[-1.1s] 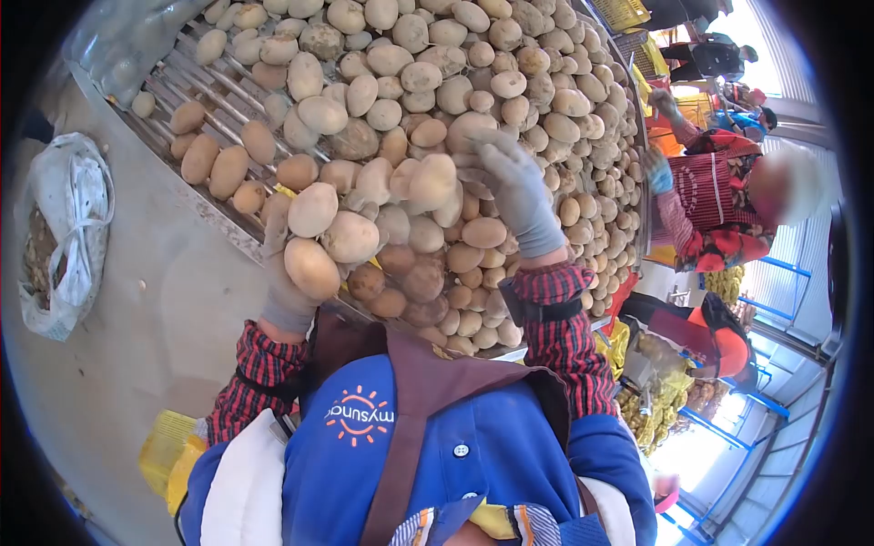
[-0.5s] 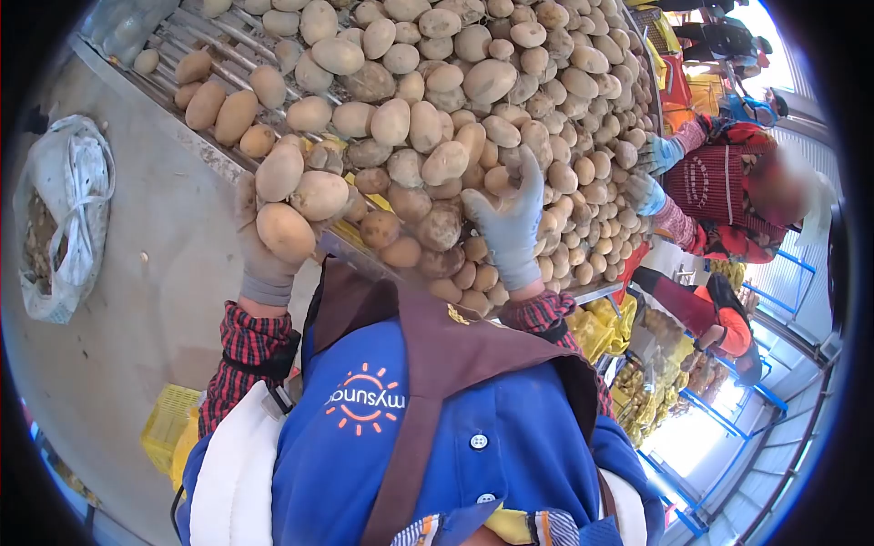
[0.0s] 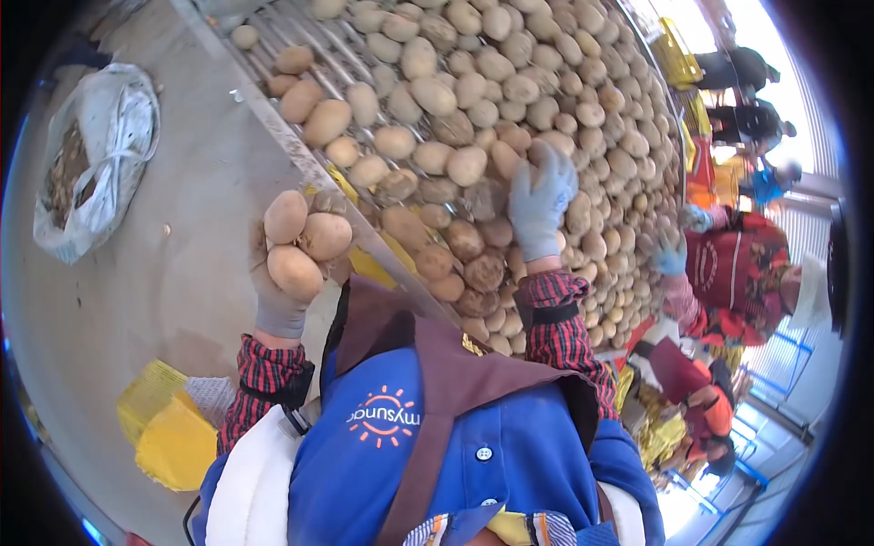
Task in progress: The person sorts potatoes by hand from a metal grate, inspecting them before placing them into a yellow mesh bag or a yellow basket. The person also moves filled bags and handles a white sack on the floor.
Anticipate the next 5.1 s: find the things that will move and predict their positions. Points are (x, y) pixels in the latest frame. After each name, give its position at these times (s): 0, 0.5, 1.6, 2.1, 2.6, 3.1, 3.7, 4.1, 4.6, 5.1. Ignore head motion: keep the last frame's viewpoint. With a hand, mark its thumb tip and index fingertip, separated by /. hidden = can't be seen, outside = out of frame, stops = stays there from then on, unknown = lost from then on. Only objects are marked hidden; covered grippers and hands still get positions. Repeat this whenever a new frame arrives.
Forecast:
bunch of three potatoes: (303, 243) (290, 242) (306, 233) (273, 252) (261, 261) (378, 265) (547, 390) (555, 421) (548, 431) hidden
large pale potato: (326, 121) (317, 128) (453, 142) (314, 109) (403, 82) (551, 276) (567, 437) (536, 470) hidden hidden
left hand: (249, 219)/(297, 189) (225, 227)/(271, 194) (248, 208)/(303, 179) (212, 238)/(252, 202) (200, 254)/(233, 216) (332, 242)/(400, 225) (589, 391)/(591, 401) (591, 426)/(583, 441) (577, 410)/(570, 418) (520, 341)/(536, 338)
right hand: (510, 167)/(529, 145) (319, 142)/(322, 104) (495, 134)/(427, 119) (303, 94)/(301, 102) (414, 58)/(389, 59) (578, 317)/(551, 229) (586, 445)/(582, 430) (549, 479)/(548, 468) (555, 466)/(553, 455) (585, 367)/(589, 357)

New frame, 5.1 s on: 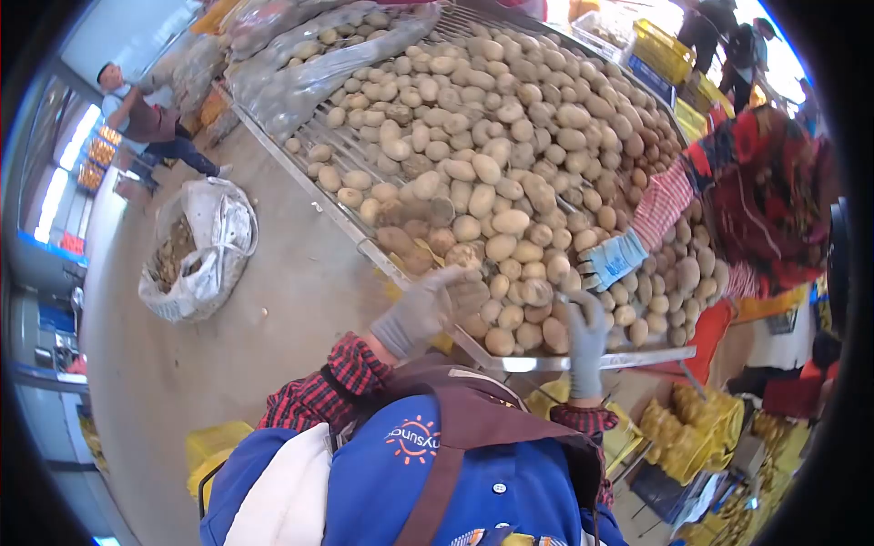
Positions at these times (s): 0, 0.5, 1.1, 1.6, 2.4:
oblong tan potato: (329, 177) (329, 177) (338, 125) (399, 106) hidden
left hand: (453, 269)/(477, 273) (398, 123)/(383, 123) (324, 100)/(341, 96) (411, 88)/(414, 73) (445, 60)/(445, 60)
right hand: (569, 313)/(570, 302) (509, 278)/(516, 266) (504, 236)/(515, 233) (479, 110)/(485, 105) (478, 67)/(489, 57)

